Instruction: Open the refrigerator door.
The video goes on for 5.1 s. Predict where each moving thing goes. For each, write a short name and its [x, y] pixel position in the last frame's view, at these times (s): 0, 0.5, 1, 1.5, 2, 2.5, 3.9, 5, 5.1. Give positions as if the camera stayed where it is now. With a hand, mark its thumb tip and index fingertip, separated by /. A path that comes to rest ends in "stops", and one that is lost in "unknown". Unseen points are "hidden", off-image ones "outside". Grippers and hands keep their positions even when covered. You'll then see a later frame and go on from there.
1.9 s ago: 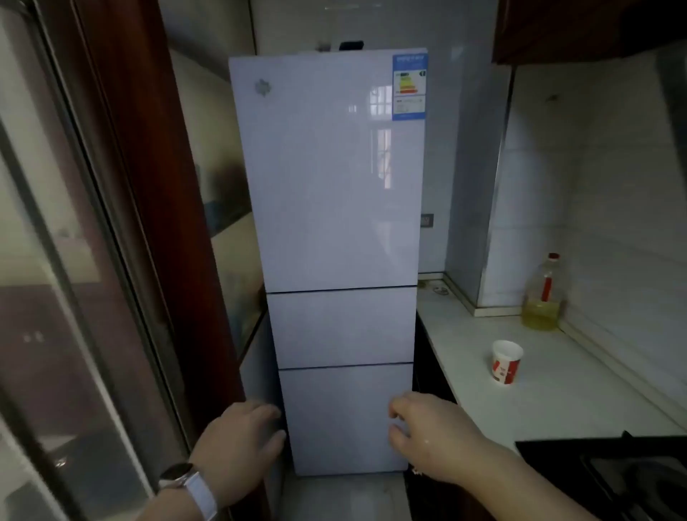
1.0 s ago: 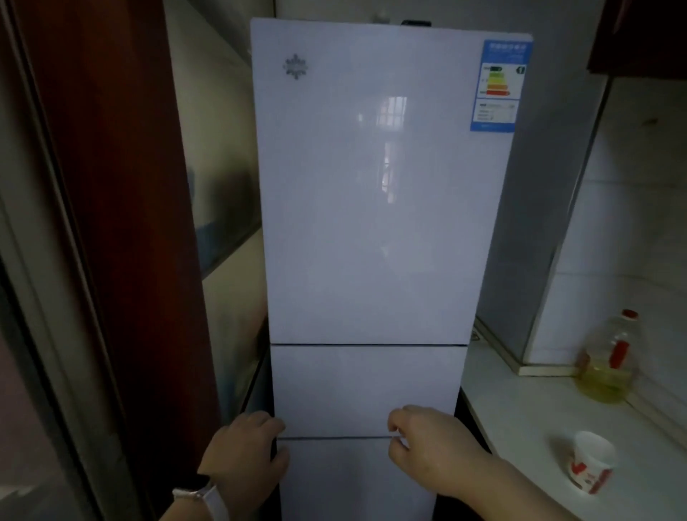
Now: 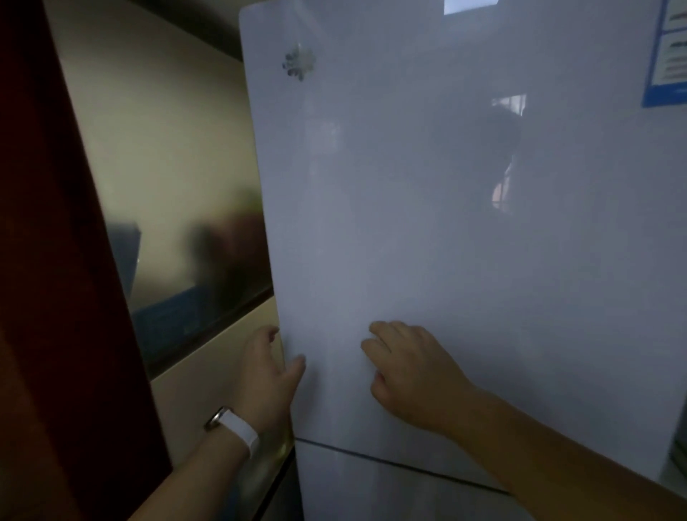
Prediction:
white upper refrigerator door: [467, 236] [459, 222] [461, 227] [449, 236] [453, 246] [443, 277] hidden hidden outside
left hand: [303, 353]/[279, 326] [299, 312]/[276, 306] [307, 309]/[294, 307] [289, 339]/[268, 332] [274, 412]/[262, 379] outside/[225, 444] unknown
right hand: [387, 378]/[379, 360] [361, 354]/[341, 316] [363, 343]/[339, 309] [353, 377]/[325, 336] [340, 428]/[313, 379] outside/[316, 459] unknown

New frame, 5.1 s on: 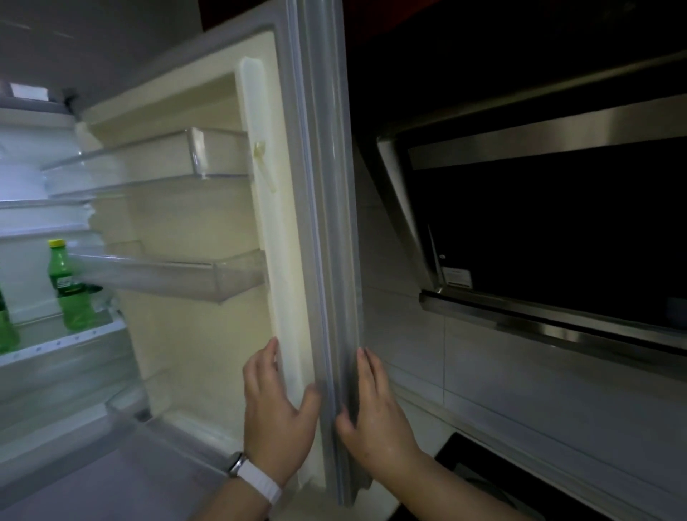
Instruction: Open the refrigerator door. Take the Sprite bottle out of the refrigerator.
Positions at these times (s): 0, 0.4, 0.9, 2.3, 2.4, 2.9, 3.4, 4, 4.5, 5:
white upper refrigerator door: [215, 252] [221, 248] [224, 249] [296, 261] stops
green Sprite bottle with yellow cap: [5, 322] [5, 322] [5, 322] [5, 322] [5, 322] [5, 322] [5, 322] [5, 322] [5, 322] outside
left hand: [313, 383]/[272, 338] [325, 376]/[298, 324] [333, 370]/[305, 319] outside outside outside outside outside outside outside
right hand: [338, 403]/[362, 342] [354, 381]/[370, 331] [358, 375]/[370, 328] [102, 500]/[114, 488] [79, 496]/[93, 485] [0, 473]/[19, 465] [4, 411]/[18, 403] [12, 352]/[20, 354] [12, 325]/[11, 328] outside

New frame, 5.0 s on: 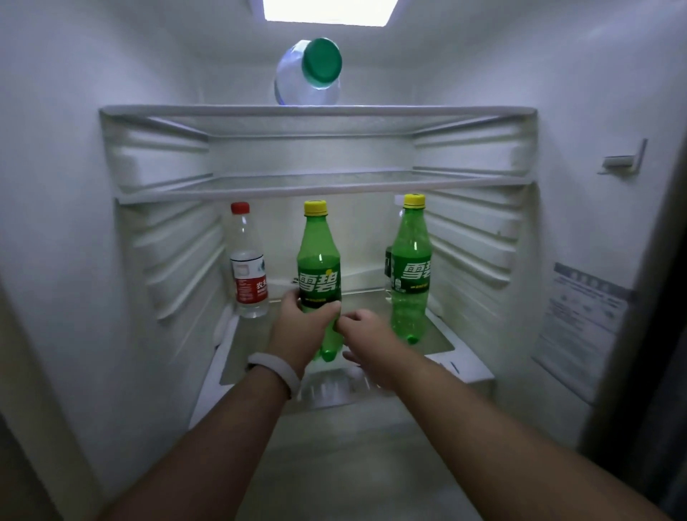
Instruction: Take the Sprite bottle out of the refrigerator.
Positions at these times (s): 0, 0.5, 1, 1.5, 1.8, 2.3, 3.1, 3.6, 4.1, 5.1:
green Sprite bottle with yellow cap: [320, 283] [318, 289] [321, 308] [324, 360] [313, 437] hidden hidden hidden hidden hidden
left hand: [337, 306]/[318, 291] [338, 311]/[318, 297] [345, 334]/[323, 314] [353, 406]/[327, 372] [355, 507]/[322, 460] unknown
right hand: [335, 322]/[330, 328] [331, 329]/[326, 333] [337, 355]/[328, 358] [348, 442]/[335, 431] outside/[332, 519] unknown

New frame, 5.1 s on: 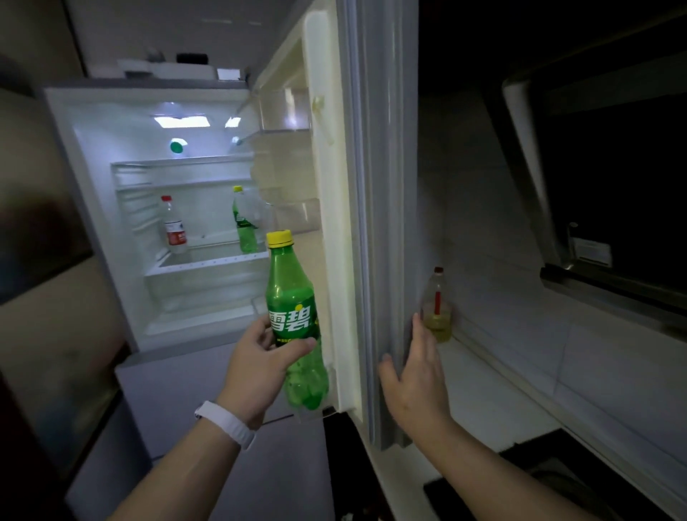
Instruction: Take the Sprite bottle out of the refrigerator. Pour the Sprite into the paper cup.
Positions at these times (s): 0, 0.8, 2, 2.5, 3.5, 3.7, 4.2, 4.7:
white upper refrigerator door: [333, 226] [181, 242] [179, 202] [186, 207] [189, 199] stops
green Sprite bottle with yellow cap: [292, 320] [38, 369] [6, 317] [60, 309] [125, 297] [142, 294] [199, 311] [280, 331]
left hand: [312, 348]/[297, 318] [60, 393]/[52, 363] [33, 327]/[10, 313] [86, 314]/[64, 309] [137, 307]/[129, 297] [150, 306]/[144, 292] [201, 326]/[200, 306] [279, 347]/[283, 328]
right hand: [385, 353]/[417, 311] [166, 390]/[193, 332] [121, 337]/[114, 308] [160, 317]/[140, 293] [166, 297]/[157, 289] [175, 268]/[170, 268] [195, 266]/[206, 269] [282, 289]/[291, 293]

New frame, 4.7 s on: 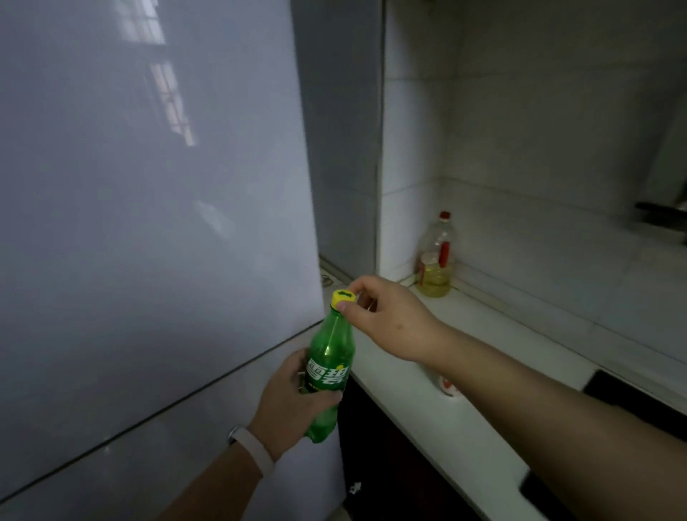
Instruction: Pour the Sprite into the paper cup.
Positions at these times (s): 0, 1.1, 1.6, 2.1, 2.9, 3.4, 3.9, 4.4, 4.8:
green Sprite bottle with yellow cap: [328, 367] [422, 345] [417, 341] [421, 349] [538, 422] outside hidden hidden hidden
red and white paper cup: [448, 385] [448, 385] [457, 374] [461, 372] [628, 492] outside hidden hidden hidden
left hand: [342, 399]/[327, 357] [430, 360]/[421, 343] [423, 356]/[419, 337] [424, 366]/[422, 348] [540, 448]/[542, 420] outside unknown
right hand: [335, 301]/[347, 304] [476, 334]/[479, 337] [452, 388]/[467, 362] [448, 371]/[468, 362] [601, 495]/[641, 491] outside unknown

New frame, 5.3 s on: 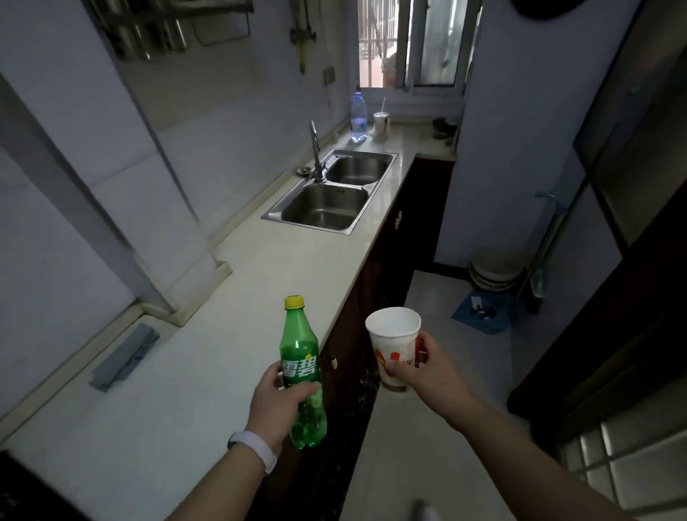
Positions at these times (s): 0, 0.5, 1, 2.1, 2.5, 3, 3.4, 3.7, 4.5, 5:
green Sprite bottle with yellow cap: [301, 371] [324, 274] [273, 269] [216, 274] [216, 277] [213, 262] [219, 263] [214, 270] [224, 270] [230, 267]
red and white paper cup: [394, 347] [400, 260] [342, 246] [257, 259] [262, 267] stops
left hand: [318, 387]/[305, 364] [341, 287]/[323, 270] [289, 274]/[275, 267] [234, 271]/[212, 273] [235, 276]/[212, 277] [234, 264]/[208, 261] [238, 273]/[210, 258] [232, 271]/[205, 265] [239, 279]/[216, 262] [244, 279]/[223, 257]
right hand: [385, 362]/[402, 329] [392, 273]/[397, 252] [340, 261]/[341, 246] [270, 278]/[256, 265] [278, 285]/[260, 270] [240, 208]/[232, 210] [200, 209]/[202, 213] [198, 224]/[206, 225] [209, 226]/[217, 225] [229, 222]/[224, 220]

